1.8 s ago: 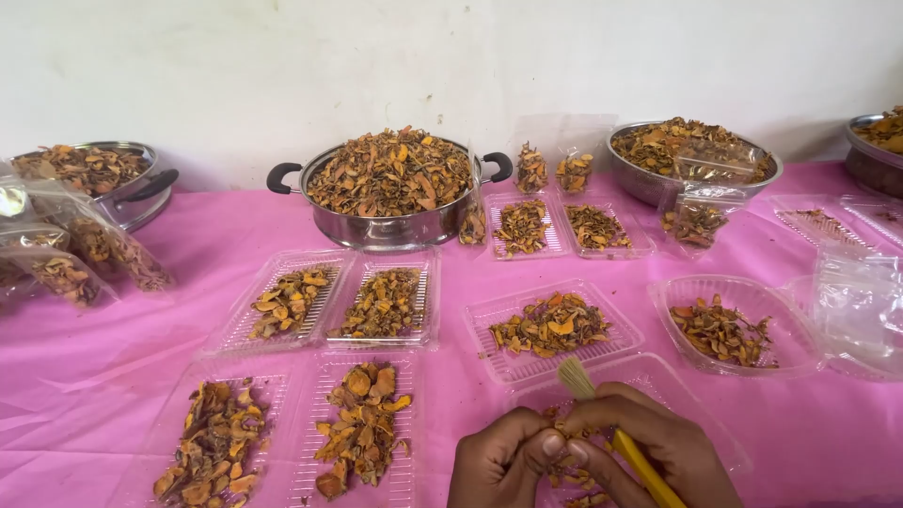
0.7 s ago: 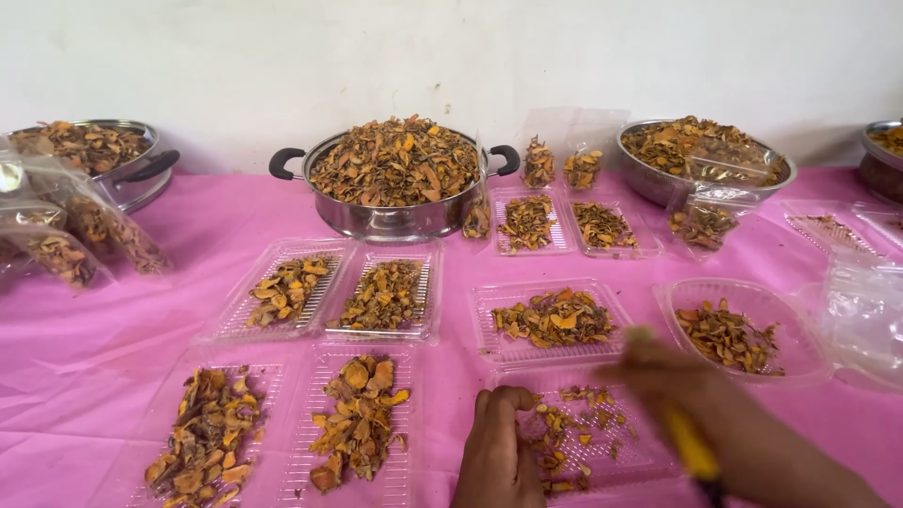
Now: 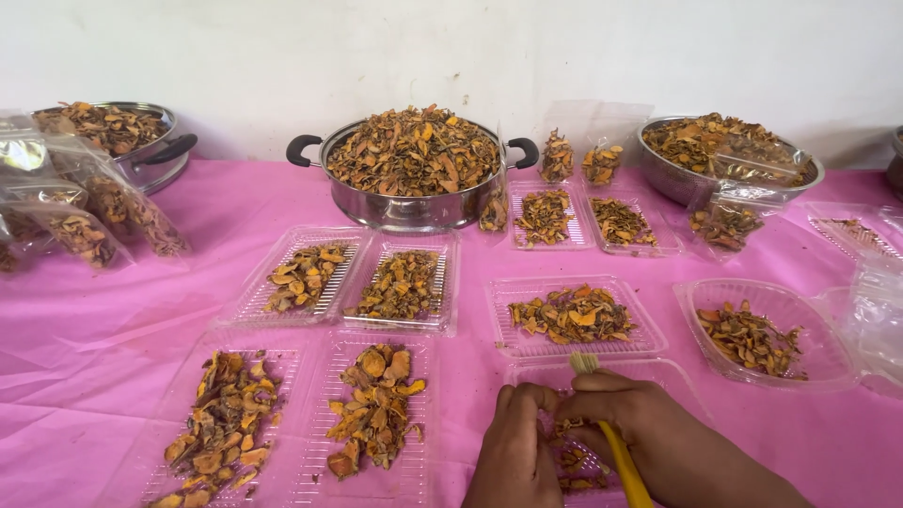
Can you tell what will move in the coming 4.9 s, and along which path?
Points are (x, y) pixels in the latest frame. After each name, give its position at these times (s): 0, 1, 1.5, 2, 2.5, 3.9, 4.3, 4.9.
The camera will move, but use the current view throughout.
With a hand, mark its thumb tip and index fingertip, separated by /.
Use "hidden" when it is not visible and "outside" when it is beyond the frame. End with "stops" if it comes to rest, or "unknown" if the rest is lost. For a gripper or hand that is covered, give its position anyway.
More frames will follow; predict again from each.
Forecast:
yellow-handled paintbrush: (618, 452) (670, 438) (695, 474) (674, 492) (700, 471) (651, 455) (812, 377) (702, 454)
left hand: (525, 447)/(559, 408) (579, 435)/(579, 441) (572, 425)/(567, 454) (582, 431)/(587, 450) (588, 437)/(583, 457) (578, 430)/(603, 426) (573, 425)/(579, 409) (524, 424)/(537, 396)
right hand: (564, 429)/(561, 443) (599, 439)/(584, 419) (683, 470)/(659, 444) (656, 477)/(638, 454) (676, 489)/(673, 444) (592, 445)/(579, 409) (735, 347)/(726, 325) (684, 430)/(628, 385)

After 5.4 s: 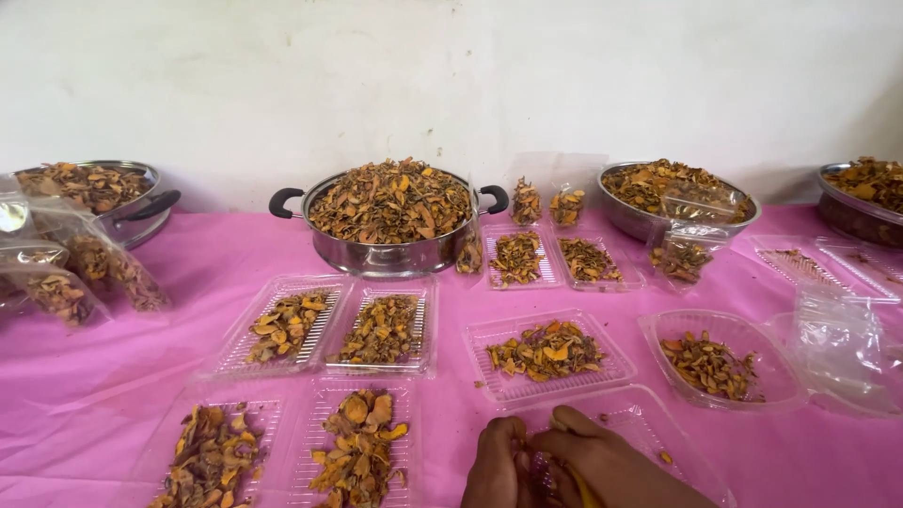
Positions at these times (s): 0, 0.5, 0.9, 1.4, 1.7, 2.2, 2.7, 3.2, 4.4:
yellow-handled paintbrush: (581, 485) (588, 501) (620, 469) (573, 479) (640, 461) (619, 481) (564, 488) (587, 479) (607, 487)
small heap of dried turmeric bits: (566, 481) (551, 493) (562, 484) (550, 491) (551, 486) (552, 480) (575, 479) (612, 477) (612, 477)
left hand: (513, 437)/(526, 442) (511, 426)/(511, 450) (512, 487)/(522, 434) (526, 472)/(528, 444) (516, 466)/(525, 440) (518, 467)/(523, 442) (526, 459)/(524, 440) (519, 463)/(532, 455) (558, 472)/(558, 449)
right hand: (541, 469)/(535, 474) outside/(516, 482) outside/(538, 440) (589, 494)/(569, 499) (576, 449)/(623, 452) (555, 496)/(547, 458) (560, 495)/(557, 499) (572, 472)/(545, 480) (581, 474)/(559, 461)

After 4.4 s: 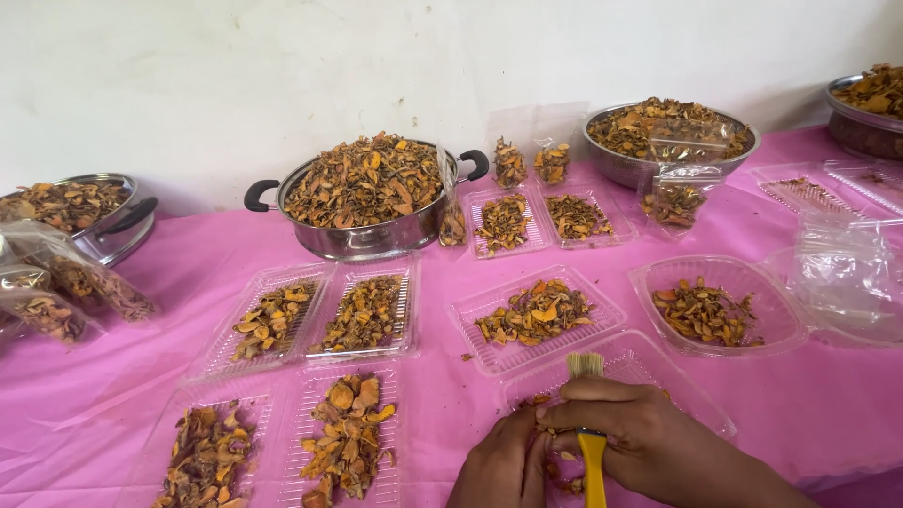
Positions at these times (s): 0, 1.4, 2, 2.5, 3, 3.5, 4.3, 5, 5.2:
yellow-handled paintbrush: (591, 444) (666, 457) (627, 461) (671, 449) (618, 477) (657, 462) (661, 454) (719, 447) (732, 462)
dried turmeric slice: hidden (540, 413) (544, 414) (547, 415) (544, 411) (546, 414) (549, 415) (544, 367) hidden
left hand: (547, 432)/(549, 409) (539, 434)/(550, 434) (547, 433)/(565, 423) (546, 433)/(561, 438) (546, 428)/(560, 433) (549, 427)/(563, 440) (550, 426)/(564, 417) (556, 383)/(563, 370) (650, 290)/(650, 313)
right hand: (564, 434)/(541, 423) (629, 440)/(610, 405) (600, 464)/(606, 434) (633, 455)/(633, 427) (610, 475)/(611, 483) (622, 460)/(620, 442) (623, 463)/(621, 441) (678, 431)/(677, 416) (693, 438)/(695, 428)

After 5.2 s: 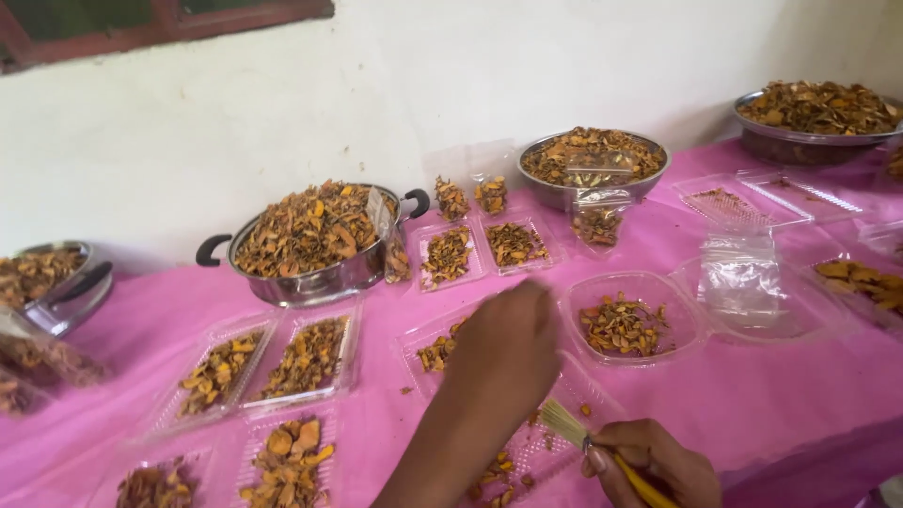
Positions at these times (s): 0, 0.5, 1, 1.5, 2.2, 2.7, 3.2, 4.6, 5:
yellow-handled paintbrush: (624, 468) (669, 457) (636, 437) (555, 402) (513, 380) (499, 385) (494, 429) (525, 427) (571, 439)
clear ribbed plastic tray: (533, 433) (533, 433) (504, 432) (498, 431) (486, 437) (484, 438) (475, 440) stops
small heap of dried turmeric bits: (494, 478) (494, 478) (494, 478) (494, 478) (494, 478) (494, 478) (447, 485) (472, 487) (472, 487)
left hand: (539, 316)/(544, 336) (582, 325)/(588, 326) (446, 454)/(444, 423) (438, 458)/(433, 429) (412, 469)/(427, 434) (409, 461)/(411, 433) (408, 463)/(410, 439) (410, 469)/(411, 444) (413, 469)/(406, 439)
right hand: (591, 450)/(592, 440) (636, 439)/(634, 450) (574, 413)/(574, 426) (500, 402)/(542, 426) (473, 389)/(506, 417) (456, 395)/(472, 401) (446, 444)/(452, 450) (479, 439)/(472, 448) (511, 429)/(498, 432)

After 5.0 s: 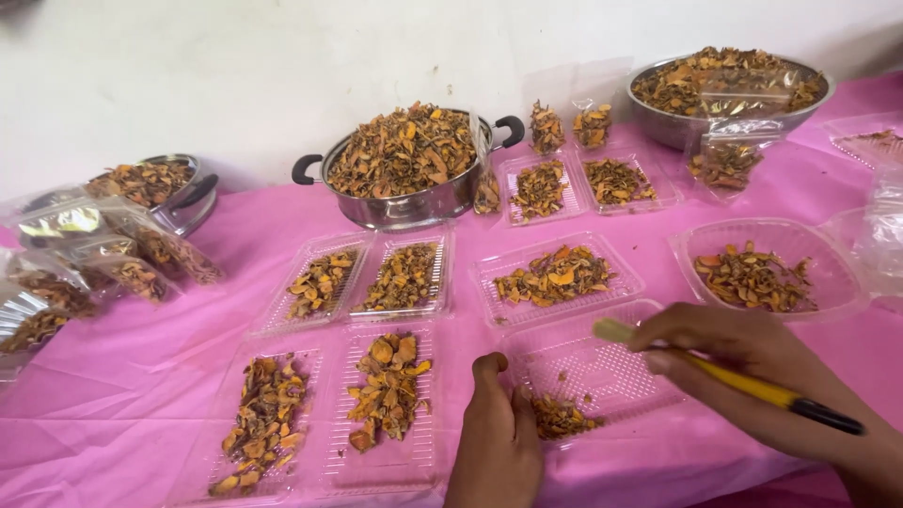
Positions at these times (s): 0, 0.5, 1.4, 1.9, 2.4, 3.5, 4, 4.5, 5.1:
yellow-handled paintbrush: (727, 375) (709, 399) (709, 401) (710, 401) (712, 402) (758, 420) (724, 423) (762, 402) (779, 374)
clear ribbed plastic tray: (593, 370) (624, 371) stops
dried turmeric slice: hidden hidden hidden hidden hidden (582, 333) (570, 328) (571, 334) (581, 355)
left hand: (524, 386)/(512, 358) (574, 400)/(556, 394) (544, 451)/(545, 447) (544, 432)/(528, 442) (530, 453)/(531, 452) (591, 335)/(584, 372) (574, 336)/(576, 359) (578, 342)/(560, 371) (584, 364)/(578, 386)
right hand: (651, 357)/(632, 359) (665, 372)/(654, 362) (668, 378)/(652, 370) (669, 380)/(654, 368) (671, 382)/(656, 368) (710, 368)/(682, 378) (681, 380)/(656, 384) (706, 368)/(682, 372) (709, 343)/(691, 353)

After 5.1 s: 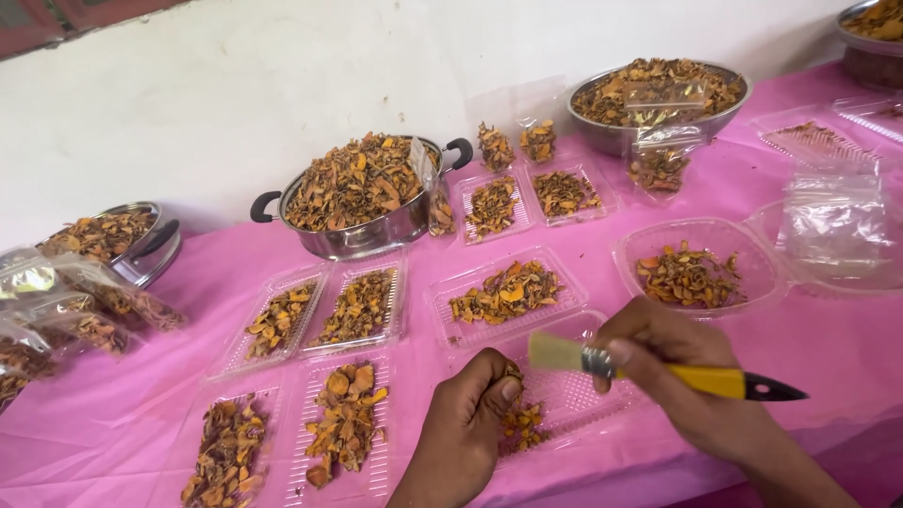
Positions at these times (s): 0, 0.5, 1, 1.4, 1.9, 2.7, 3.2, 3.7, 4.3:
yellow-handled paintbrush: (670, 375) (639, 435) (663, 429) (675, 435) (671, 408) (516, 401) (555, 369) (527, 388) (622, 384)
clear ribbed plastic tray: (547, 384) (547, 384) (547, 384) (547, 384) (547, 384) (521, 388) (526, 392) (544, 398) (543, 396)
small heap of dried turmeric bits: (522, 428) (522, 428) (522, 428) (522, 428) (522, 428) (467, 445) (479, 451) (477, 448) (489, 449)
left hand: (516, 379)/(510, 401) (508, 367)/(506, 391) (548, 296)/(547, 319) (686, 257)/(678, 271) (495, 368)/(506, 375) (463, 388)/(475, 420) (460, 411)/(460, 396) (458, 407)/(467, 395) (506, 438)/(493, 421)
right hand: (608, 352)/(597, 362) (593, 401)/(577, 413) (613, 399)/(601, 400) (633, 401)/(618, 400) (608, 384)/(602, 381) (458, 411)/(465, 415) (504, 397)/(500, 395) (470, 393)/(507, 435) (576, 371)/(593, 406)

